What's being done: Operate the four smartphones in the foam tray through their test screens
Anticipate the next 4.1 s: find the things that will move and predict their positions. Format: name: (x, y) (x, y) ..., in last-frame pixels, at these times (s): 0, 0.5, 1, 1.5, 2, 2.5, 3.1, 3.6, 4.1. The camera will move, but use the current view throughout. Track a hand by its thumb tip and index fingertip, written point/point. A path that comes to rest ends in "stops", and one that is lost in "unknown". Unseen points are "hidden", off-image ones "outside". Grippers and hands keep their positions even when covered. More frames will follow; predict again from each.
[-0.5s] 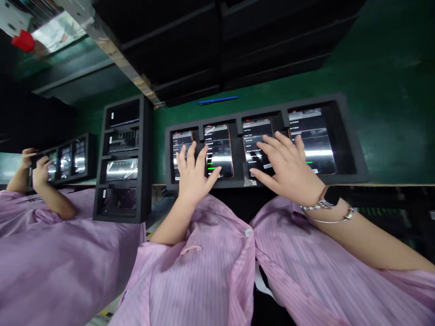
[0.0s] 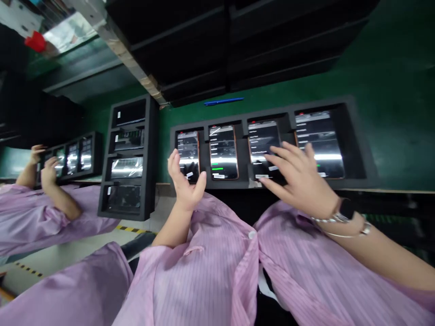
left hand: (198, 173)/(170, 154) (186, 169)/(165, 152) (184, 157)/(171, 141) (216, 188)/(205, 166) (209, 161)/(182, 131) (213, 174)/(197, 151) (222, 172)/(208, 151) (203, 166)/(184, 145) (189, 170)/(176, 155)
right hand: (255, 177)/(255, 156) (299, 171)/(300, 152) (301, 165)/(306, 154) (287, 179)/(286, 166) (276, 156)/(283, 123) (266, 173)/(265, 152) (248, 176)/(250, 154) (266, 170)/(273, 145) (292, 162)/(305, 138)

